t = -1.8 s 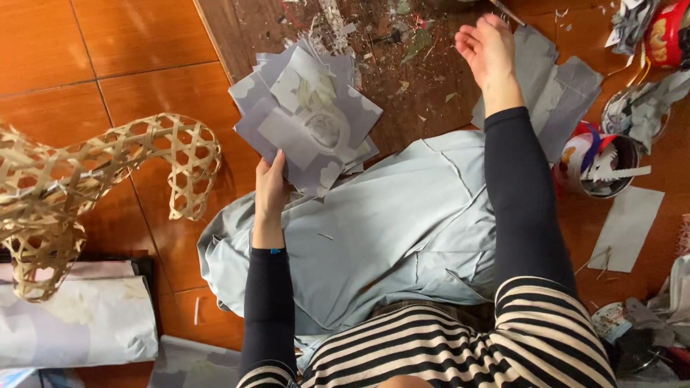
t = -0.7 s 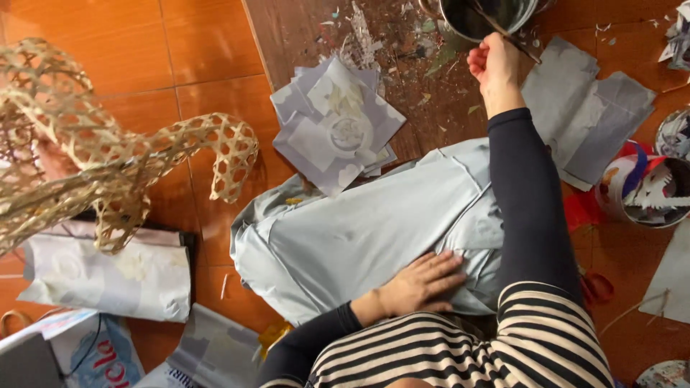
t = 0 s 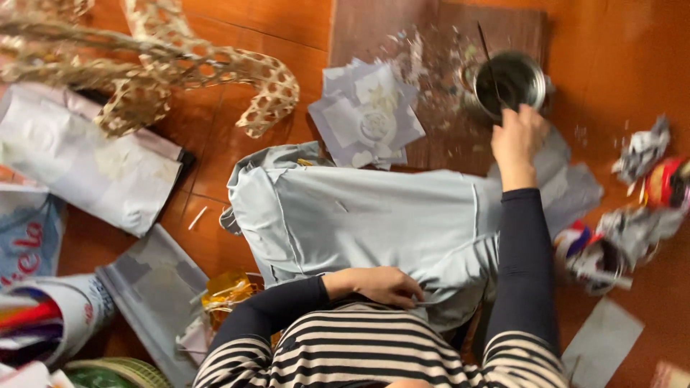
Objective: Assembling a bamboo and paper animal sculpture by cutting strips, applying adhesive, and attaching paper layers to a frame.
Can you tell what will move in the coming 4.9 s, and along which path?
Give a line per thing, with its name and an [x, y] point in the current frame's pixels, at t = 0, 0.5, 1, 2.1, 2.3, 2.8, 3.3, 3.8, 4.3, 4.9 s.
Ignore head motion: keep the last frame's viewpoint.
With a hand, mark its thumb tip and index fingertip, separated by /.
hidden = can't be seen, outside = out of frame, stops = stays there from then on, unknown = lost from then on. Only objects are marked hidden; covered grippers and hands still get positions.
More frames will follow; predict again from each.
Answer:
wooden glue brush: [503, 105] [469, 125] [462, 117] [462, 109] [459, 108] [465, 114] [461, 86] [418, 64] [399, 129] [413, 113]
grey floral paper sheet: [367, 116] [367, 116] [373, 126] [367, 123] [373, 123] [375, 125] [379, 123] [383, 127] [387, 138] [385, 138]
left hand: [411, 305]/[422, 300] [344, 150]/[346, 147] [347, 161]/[341, 166] [334, 152]/[328, 142] [339, 154]/[337, 146] [338, 151]/[335, 145] [343, 152]/[339, 144] [352, 153]/[349, 142] [348, 155]/[344, 142] [345, 156]/[344, 144]
right hand: [498, 129]/[507, 116] [495, 131]/[499, 118] [495, 139]/[499, 129] [512, 136]/[505, 130] [510, 136]/[503, 130] [511, 138]/[509, 128] [490, 143]/[484, 136] [434, 131]/[429, 123] [439, 195]/[431, 185] [445, 176]/[441, 169]

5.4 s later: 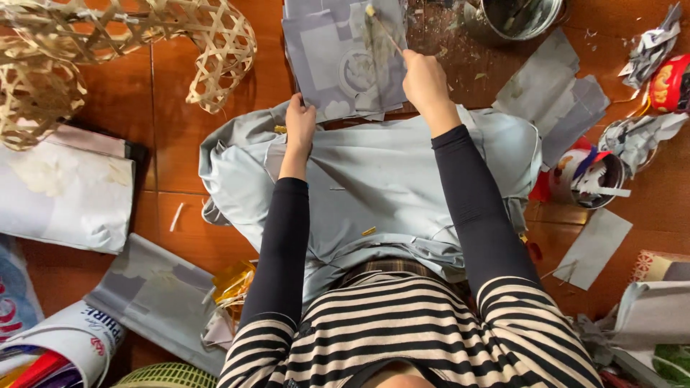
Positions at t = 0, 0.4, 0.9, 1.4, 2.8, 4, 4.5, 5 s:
wooden glue brush: [388, 34] [362, 87] [318, 81] [353, 129] [338, 39] [386, 56] outside outside
grey floral paper sheet: [347, 60] [345, 64] [347, 64] [346, 63] [345, 55] [345, 49] [338, 41] [320, 51]
left hand: [312, 107]/[308, 94] [311, 103]/[308, 94] [307, 101]/[315, 100] [302, 97]/[311, 98] [305, 96]/[310, 94] [306, 95]/[311, 94] [302, 88]/[305, 88] [283, 71]/[290, 68]
right hand: [414, 64]/[409, 61] [395, 107]/[389, 101] [353, 115]/[340, 99] [381, 153]/[370, 142] [358, 66]/[357, 75] [403, 92]/[398, 89] outside [389, 37]/[365, 57]

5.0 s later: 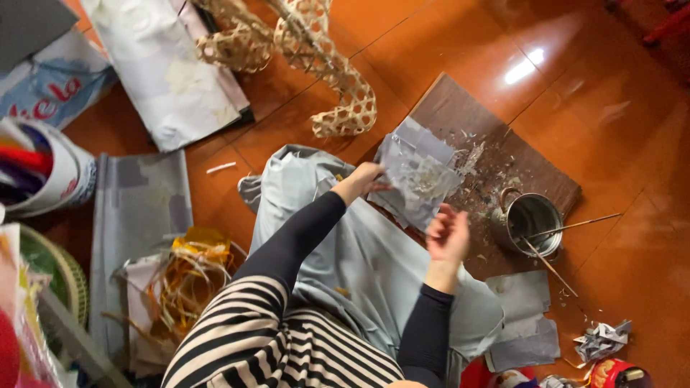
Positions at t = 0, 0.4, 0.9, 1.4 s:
grey floral paper sheet: [415, 181] [412, 159] [446, 168] [440, 169]
left hand: [385, 169]/[389, 172] [403, 161]/[411, 162] [333, 110]/[314, 85] [325, 90]/[316, 87]
right hand: [466, 212]/[445, 208] [455, 178]/[409, 156] [483, 177]/[470, 157] [479, 174]/[465, 154]

